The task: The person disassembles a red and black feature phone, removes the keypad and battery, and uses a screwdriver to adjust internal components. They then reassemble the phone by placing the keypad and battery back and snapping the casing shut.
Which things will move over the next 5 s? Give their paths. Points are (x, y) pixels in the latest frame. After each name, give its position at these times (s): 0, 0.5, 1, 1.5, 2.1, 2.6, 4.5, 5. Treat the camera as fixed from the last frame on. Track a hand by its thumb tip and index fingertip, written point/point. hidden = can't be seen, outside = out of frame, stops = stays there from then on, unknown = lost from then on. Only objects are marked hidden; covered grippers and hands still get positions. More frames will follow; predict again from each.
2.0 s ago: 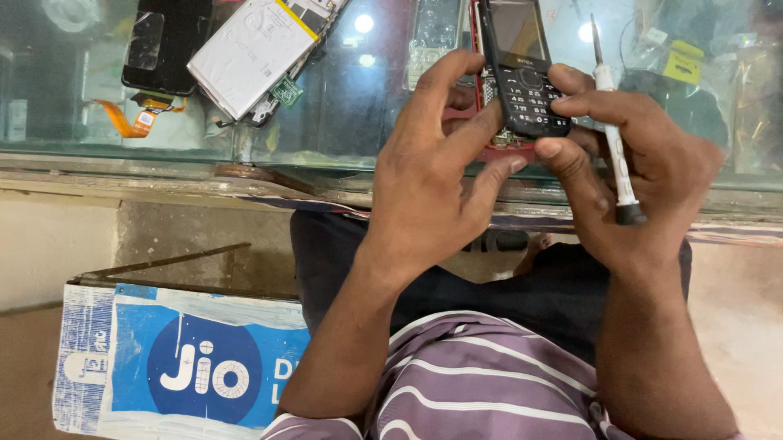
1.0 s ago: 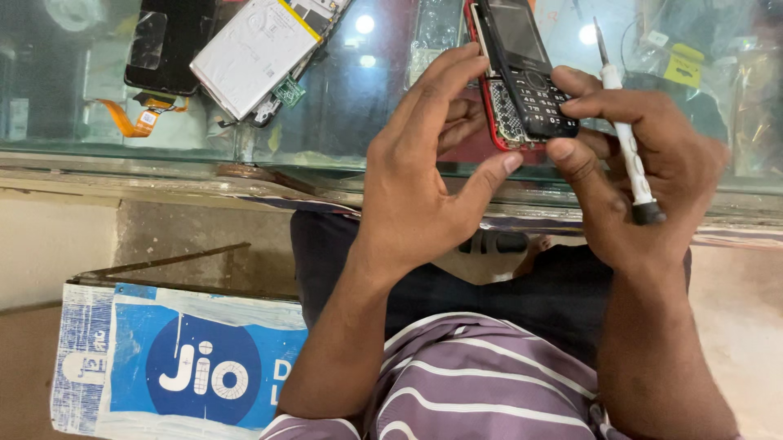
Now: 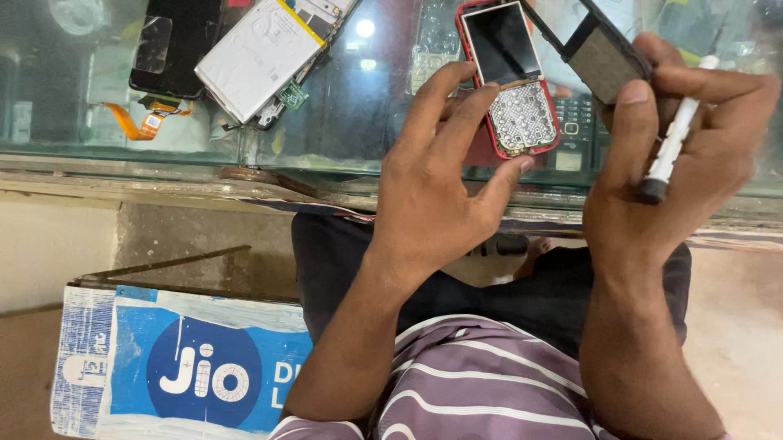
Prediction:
white precision screwdriver: (683, 120) (674, 145) (619, 154) (618, 161) (626, 162) (599, 172) (601, 163) (648, 158)
black phone front cover with keypad: (587, 39) (605, 60) (595, 75) stops
red feature phone body: (510, 79) (524, 84) (521, 85) (519, 92) (531, 100) (521, 104) (516, 101) (513, 102)
white patterned keypad membrane: (521, 116) (535, 122) (528, 125) (527, 133) (535, 140) (527, 141) (521, 136) (518, 136)
left hand: (526, 167)/(497, 90) (528, 164)/(498, 70) (486, 62)/(484, 13) (487, 70)/(482, 18) (503, 75)/(509, 10) (506, 119)/(504, 39) (496, 115)/(473, 59) (492, 118)/(469, 60)
right hand: (640, 100)/(665, 88) (586, 138)/(627, 125) (534, 162)/(582, 146) (536, 171)/(576, 152) (538, 167)/(577, 158) (525, 166)/(556, 159) (536, 166)/(557, 158) (576, 153)/(601, 156)

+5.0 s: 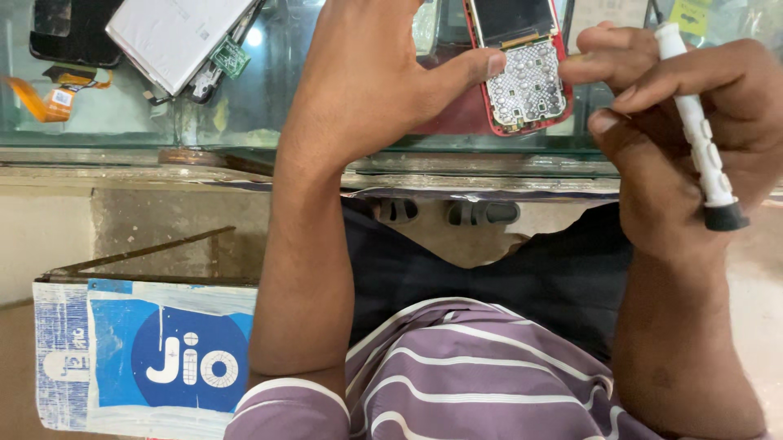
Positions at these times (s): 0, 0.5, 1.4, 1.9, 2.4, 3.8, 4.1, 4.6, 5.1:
white precision screwdriver: (688, 98) (660, 90) (633, 93) (613, 92) (604, 84) (633, 83) (632, 87) (634, 85) (629, 78)
red feature phone body: (517, 42) (513, 35) (528, 28) (527, 27) (506, 26) (507, 38) stops
white patterned keypad membrane: (525, 84) (523, 80) (530, 73) (524, 67) (511, 63) (516, 66) (513, 70) (518, 66) (513, 63)
left hand: (493, 64)/outside (503, 140)/(511, 94) (492, 140)/(501, 94) (510, 128)/(496, 75) (493, 133)/(476, 106) (480, 123)/(497, 104) (493, 127)/(487, 115) (489, 134)/(489, 104) (476, 115)/(489, 97)
right hand: (595, 100)/(628, 99) (579, 103)/(609, 98) (576, 106)/(589, 100) (585, 117)/(580, 103) (550, 101)/(560, 91) (539, 105)/(575, 78) (531, 108)/(577, 75) (536, 107)/(579, 75) (536, 107)/(572, 79)

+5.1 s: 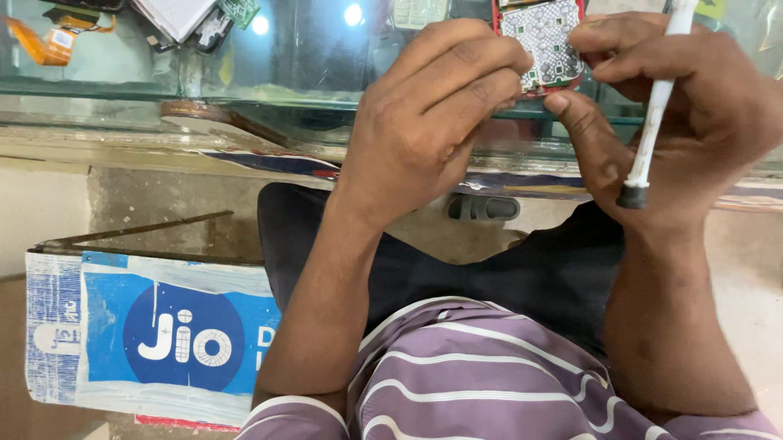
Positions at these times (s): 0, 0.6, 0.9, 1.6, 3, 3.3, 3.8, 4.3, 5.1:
white precision screwdriver: (668, 66) (670, 79) (673, 81) (661, 79) (638, 92) (642, 91) (725, 78) (688, 162) (575, 201)
red feature phone body: (537, 16) (545, 18) (546, 21) (539, 8) (541, 13) (543, 12) (545, 14) (546, 12) (557, 11)
left hand: (498, 101)/(515, 81) (511, 107)/(516, 86) (500, 102)/(527, 78) (512, 113)/(514, 58) (534, 58)/(548, 0) (530, 57)/(542, 4) (530, 56)/(541, 5) (529, 58)/(545, 26) (543, 53)/(548, 30)
right hand: (562, 95)/(605, 65) (564, 96)/(610, 64) (561, 101)/(609, 70) (560, 94)/(601, 70) (576, 90)/(584, 86) (574, 93)/(587, 86) (776, 109)/(712, 21) (621, 136)/(639, 97) (549, 150)/(575, 161)

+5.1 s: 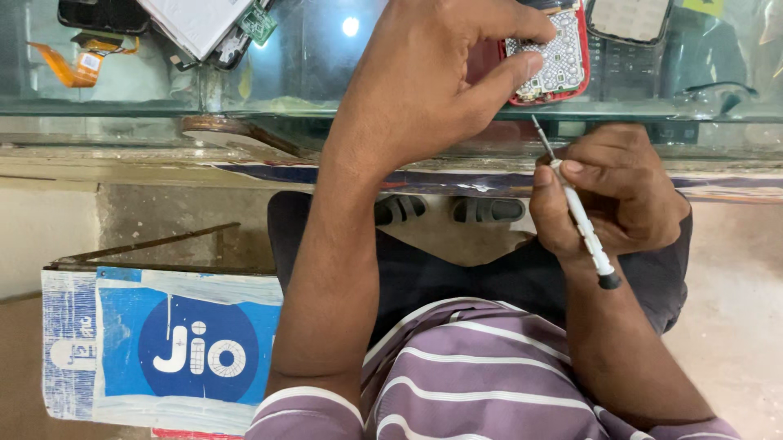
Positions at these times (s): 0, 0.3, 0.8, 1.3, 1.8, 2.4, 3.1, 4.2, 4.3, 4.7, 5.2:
white precision screwdriver: (574, 203) (566, 196) (581, 191) (578, 189) (588, 184) (585, 186) (684, 125) (667, 122) (666, 122) (646, 127) (655, 129)
red feature phone body: (548, 20) (555, 19) (554, 18) (557, 22) stops
left hand: (536, 60)/(540, 38) (541, 62)/(545, 37) (534, 61)/(544, 33) (512, 88)/(548, 26) (521, 107)/(547, 26) (521, 109)/(552, 27) (522, 111)/(556, 28) (518, 116)/(558, 28) (523, 115)/(556, 28) (513, 112)/(552, 35) (496, 93)/(549, 35)
right hand: (546, 153)/(573, 164) (545, 152)/(572, 165) (551, 149)/(579, 161) (550, 145)/(577, 157) (558, 142)/(585, 152) (559, 148)/(586, 157) (588, 90)/(621, 66) (586, 96)/(613, 72) (585, 97)/(612, 74) (581, 99)/(606, 77) (580, 102)/(604, 81)

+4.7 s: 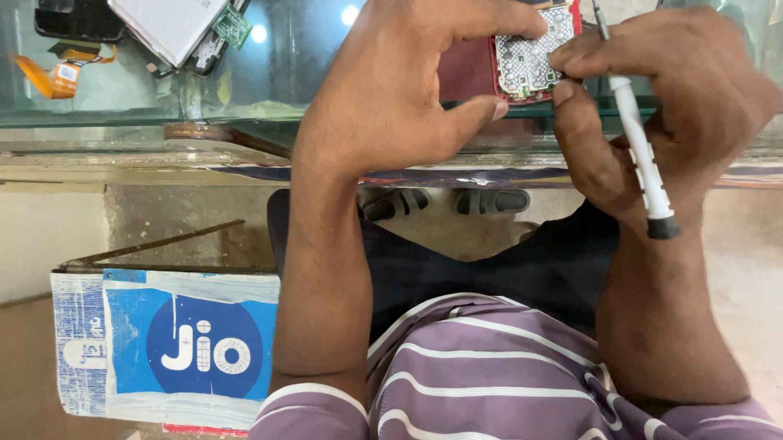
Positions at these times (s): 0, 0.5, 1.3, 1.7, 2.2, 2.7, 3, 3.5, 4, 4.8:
white precision screwdriver: (629, 117) (637, 118) (633, 121) (628, 131) (630, 129) (628, 122) (627, 125) (625, 124) (623, 118) (608, 120)
red feature phone body: (538, 17) (534, 17) (527, 10) (519, 12) (527, 16) (527, 9) (529, 22) (530, 21) (531, 17) (529, 11)
white patterned keypad membrane: (535, 53) (532, 56) (525, 57) (521, 63) (524, 69) (526, 62) (525, 66) (526, 70) (528, 65) (535, 58)
left hand: (494, 107)/(527, 26) (475, 88)/(523, 26) (481, 85)/(522, 20) (472, 87)/(522, 36) (481, 117)/(533, 31) (495, 120)/(527, 32) (482, 111)/(528, 31) (487, 112)/(519, 34) (494, 116)/outside (496, 107)/(526, 14)
right hand: (562, 91)/(585, 67) (561, 94)/(584, 71) (562, 98)/(580, 74) (554, 81)/(576, 71) (542, 96)/(575, 75) (555, 88)/(580, 80) (562, 95)/(578, 84) (550, 99)/(575, 81) (554, 98)/(567, 80) (548, 99)/(563, 91)

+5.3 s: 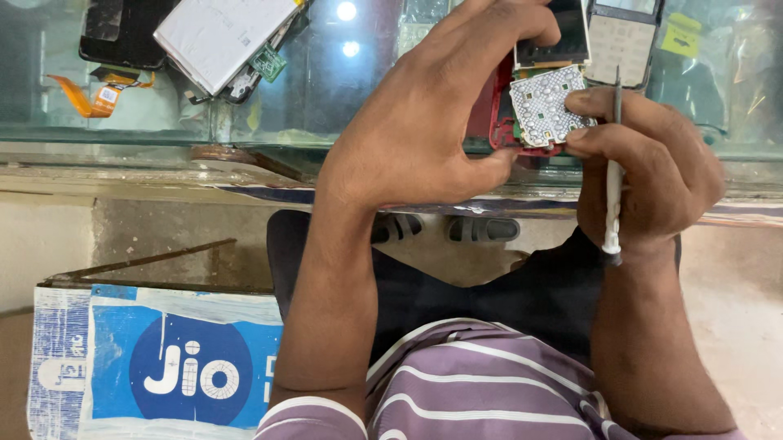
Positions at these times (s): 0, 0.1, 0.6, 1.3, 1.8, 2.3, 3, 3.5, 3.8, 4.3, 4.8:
white precision screwdriver: (615, 165) (615, 167) (608, 168) (605, 174) (615, 172) (616, 168) (620, 170) (676, 156) (708, 147) (717, 135) (621, 168)
red feature phone body: (536, 66) (537, 67) (539, 62) (541, 65) (541, 67) (544, 65) (546, 69) (548, 71) (547, 72) (556, 68) (539, 64)
white patterned keypad membrane: (551, 106) (551, 108) (543, 102) (540, 106) (540, 116) (542, 112) (543, 119) (607, 89) (644, 73) (639, 47) (639, 47)
left hand: (498, 148)/(537, 44) (499, 150)/(533, 27) (511, 147)/(529, 30) (505, 145)/(527, 57) (506, 142)/(531, 50) (494, 145)/(523, 67) (499, 156)/(527, 71) (514, 160)/(514, 76) (527, 159)/(541, 60) (534, 160)/(546, 31) (517, 28)/(501, 22)
right hand: (571, 122)/(585, 132) (569, 125)/(583, 135) (561, 129)/(570, 131) (558, 139)/(563, 138) (567, 131)/(572, 128) (575, 132)/(582, 129) (562, 133)/(586, 131) (652, 113)/(660, 100) (690, 92)/(694, 83) (647, 115)/(662, 80) (556, 146)/(590, 124)

